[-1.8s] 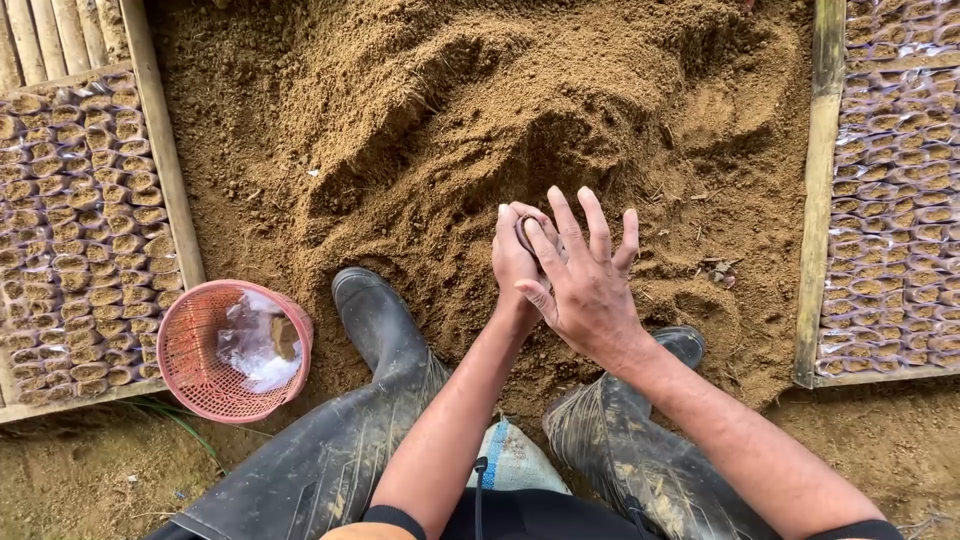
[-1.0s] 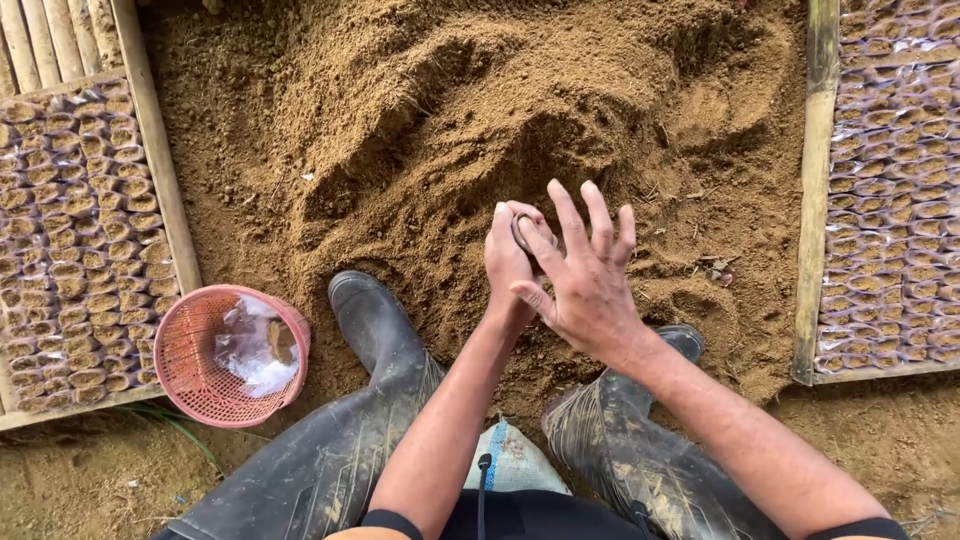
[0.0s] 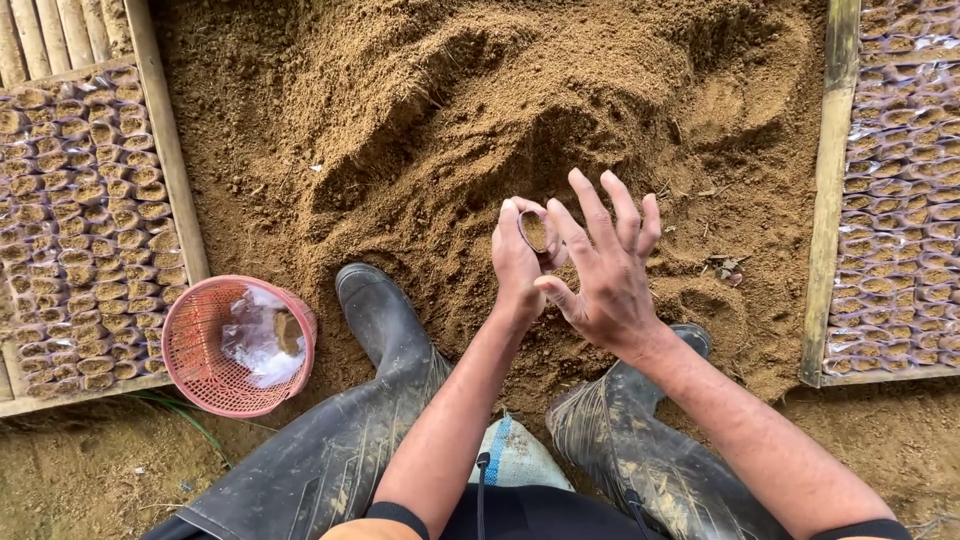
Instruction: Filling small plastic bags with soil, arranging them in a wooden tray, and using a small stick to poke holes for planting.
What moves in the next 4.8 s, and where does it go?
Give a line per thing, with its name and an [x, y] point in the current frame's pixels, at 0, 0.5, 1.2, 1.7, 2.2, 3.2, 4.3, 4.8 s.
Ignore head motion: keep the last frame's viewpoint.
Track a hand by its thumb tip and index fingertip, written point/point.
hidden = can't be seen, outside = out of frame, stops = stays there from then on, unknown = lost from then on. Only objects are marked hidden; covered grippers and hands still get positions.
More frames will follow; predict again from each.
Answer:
small soil-filled plastic bag: [534, 233] [531, 228] [528, 227] [534, 209] [535, 204] [541, 220] [553, 223] [552, 223]
left hand: [507, 203]/[546, 214] [503, 202]/[540, 212] [500, 203]/[538, 212] [519, 191]/[556, 199] [513, 179]/[555, 191] [519, 190]/[562, 210] [527, 192]/[563, 209] [528, 194]/[566, 209]
right hand: [535, 287]/[550, 203] [514, 283]/[534, 218] [513, 284]/[533, 226] [510, 264]/[537, 210] [514, 265]/[539, 203] [515, 267]/[543, 209] [555, 251]/[559, 236] [545, 245]/[552, 214]

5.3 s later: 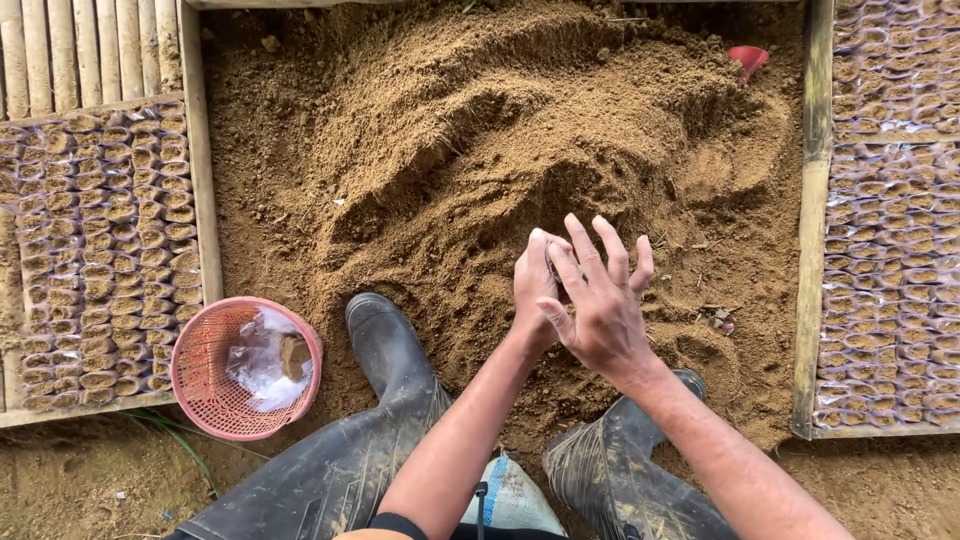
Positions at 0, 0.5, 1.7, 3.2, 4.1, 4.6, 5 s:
left hand: [538, 236]/[568, 251] [524, 232]/[560, 247] [533, 239]/[565, 252] [534, 244]/[568, 259] [533, 240]/[554, 256] [518, 230]/[559, 243] [527, 236]/[559, 247]
right hand: [537, 300]/[554, 250] [544, 294]/[549, 272] [528, 303]/[551, 251] [526, 307]/[548, 254] [518, 308]/[541, 251] [530, 307]/[548, 243] [528, 303]/[547, 243]

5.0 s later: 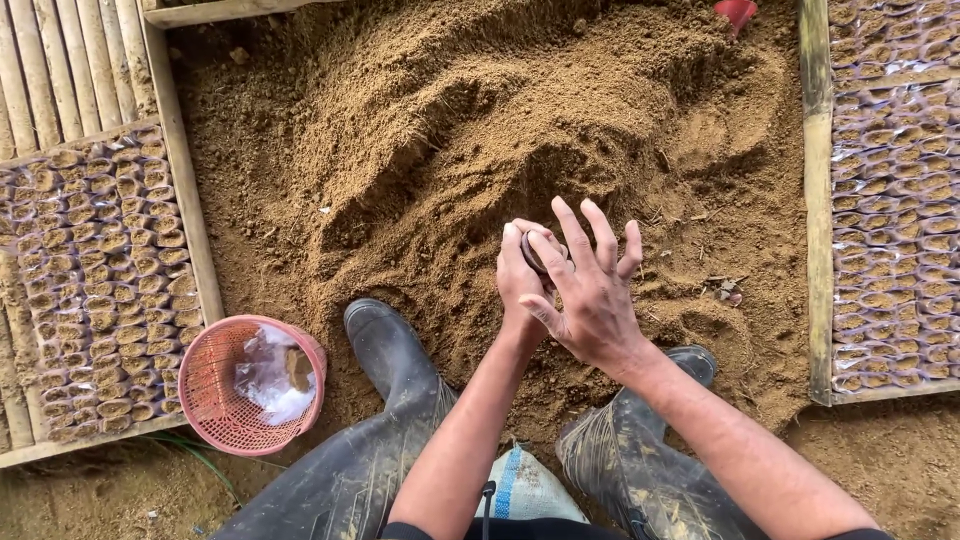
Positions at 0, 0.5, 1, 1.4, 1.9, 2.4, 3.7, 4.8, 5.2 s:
small soil-filled plastic bag: [534, 251] [528, 242] [530, 248] [535, 247] [531, 247] [533, 241] [537, 219] [544, 229] [544, 235]
left hand: [512, 228]/[546, 236] [495, 217]/[535, 224] [502, 224]/[542, 232] [512, 227]/[551, 235] [507, 231]/[546, 240] [508, 219]/[540, 232] [514, 206]/[550, 214] [520, 208]/[559, 217] [521, 210]/[560, 220]
right hand: [518, 298]/[533, 234] [529, 295]/[535, 225] [515, 302]/[529, 233] [517, 294]/[530, 238] [518, 294]/[534, 241] [523, 284]/[537, 238] [525, 255]/[538, 217] [532, 267]/[547, 224] [532, 261]/[543, 217]

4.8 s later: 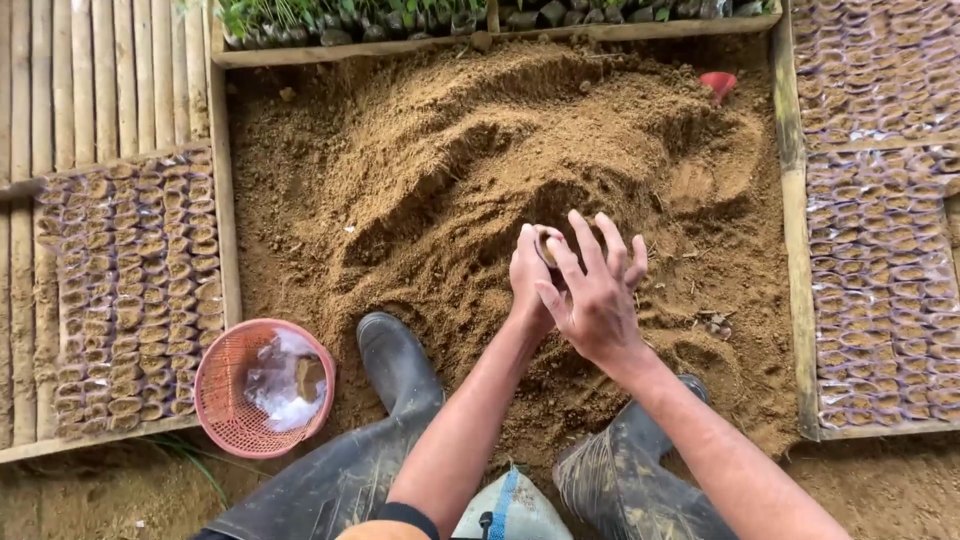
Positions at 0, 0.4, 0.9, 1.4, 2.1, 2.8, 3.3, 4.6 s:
small soil-filled plastic bag: [549, 251] [549, 256] [548, 251] [552, 261] [585, 284] [525, 278] [539, 274] [533, 264]
left hand: [528, 231]/[563, 241] [529, 233]/[563, 243] [527, 232]/[560, 242] [497, 247]/[543, 221] [546, 256]/[591, 255] [499, 242]/[536, 254] [513, 242]/[556, 261] [510, 242]/[554, 258]
right hand: [537, 281]/[552, 244] [538, 275]/[549, 238] [536, 275]/[546, 243] [541, 281]/[551, 243] [577, 316]/[571, 269] [506, 317]/[525, 271] [515, 316]/[535, 270] [513, 314]/[534, 266]

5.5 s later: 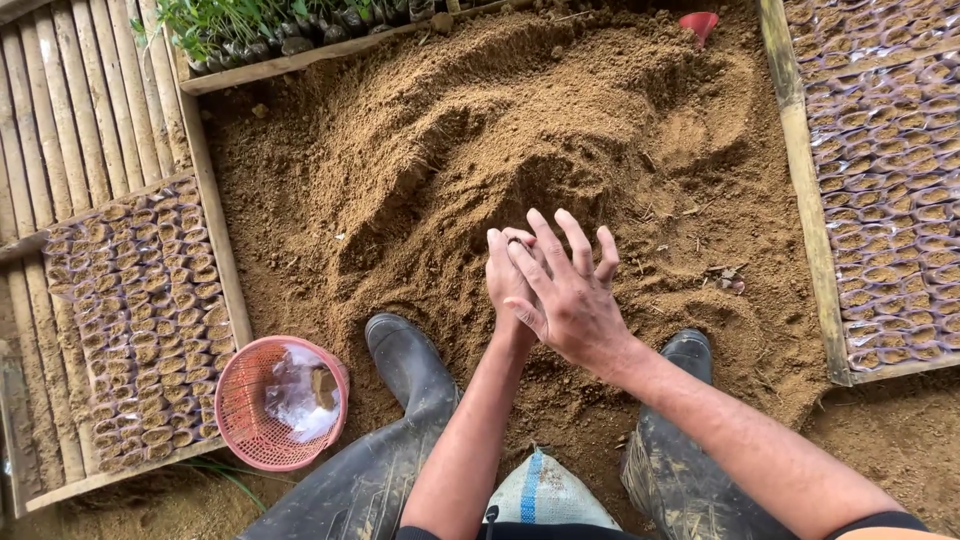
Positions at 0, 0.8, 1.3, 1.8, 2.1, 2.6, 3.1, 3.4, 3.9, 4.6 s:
left hand: [496, 235]/[539, 245] [499, 237]/[541, 252] [491, 241]/[535, 251] [493, 240]/[539, 252] [497, 242]/[537, 251] [534, 243]/[561, 252] [500, 236]/[534, 241] [500, 240]/[535, 245] [499, 243]/[535, 245] [507, 244]/[545, 248]
right hand: [505, 298]/[516, 248] [504, 304]/[521, 254] [510, 303]/[524, 257] [510, 302]/[523, 260] [508, 302]/[520, 258] [498, 298]/[519, 257] [527, 280]/[524, 245] [504, 304]/[522, 257] [511, 292]/[524, 252] [517, 296]/[525, 250]

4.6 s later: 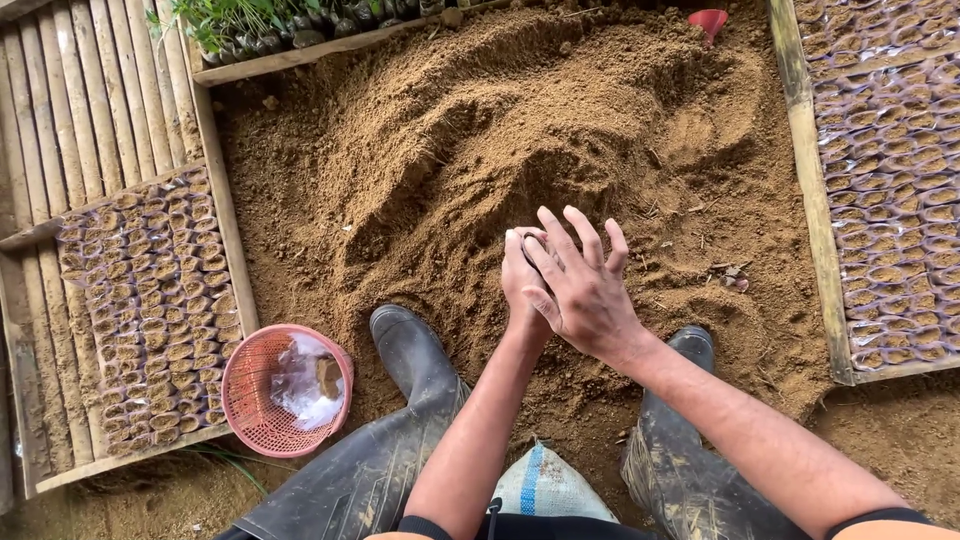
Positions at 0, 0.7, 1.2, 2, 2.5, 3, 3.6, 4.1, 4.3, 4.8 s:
small soil-filled plastic bag: [533, 249] [530, 243] [574, 252] [779, 287] [857, 306] [915, 263] outside [956, 162] [945, 160] [949, 144]
left hand: [513, 236]/[551, 240] [469, 241]/[514, 210] [514, 255]/[557, 221] [673, 246]/[702, 255] [643, 295]/[610, 288] [639, 247]/[603, 245] [612, 401]/[636, 348] [644, 357]/[667, 311] [641, 348]/[665, 306] [639, 346]/[662, 306]
right hand: [522, 286]/[531, 242] [534, 276]/[544, 223] [567, 273]/[569, 244] [770, 303]/[759, 285] [839, 331]/[829, 308] [878, 289]/[879, 270] outside [947, 172]/[950, 158] [942, 173]/[945, 148] [945, 152]/[943, 135]

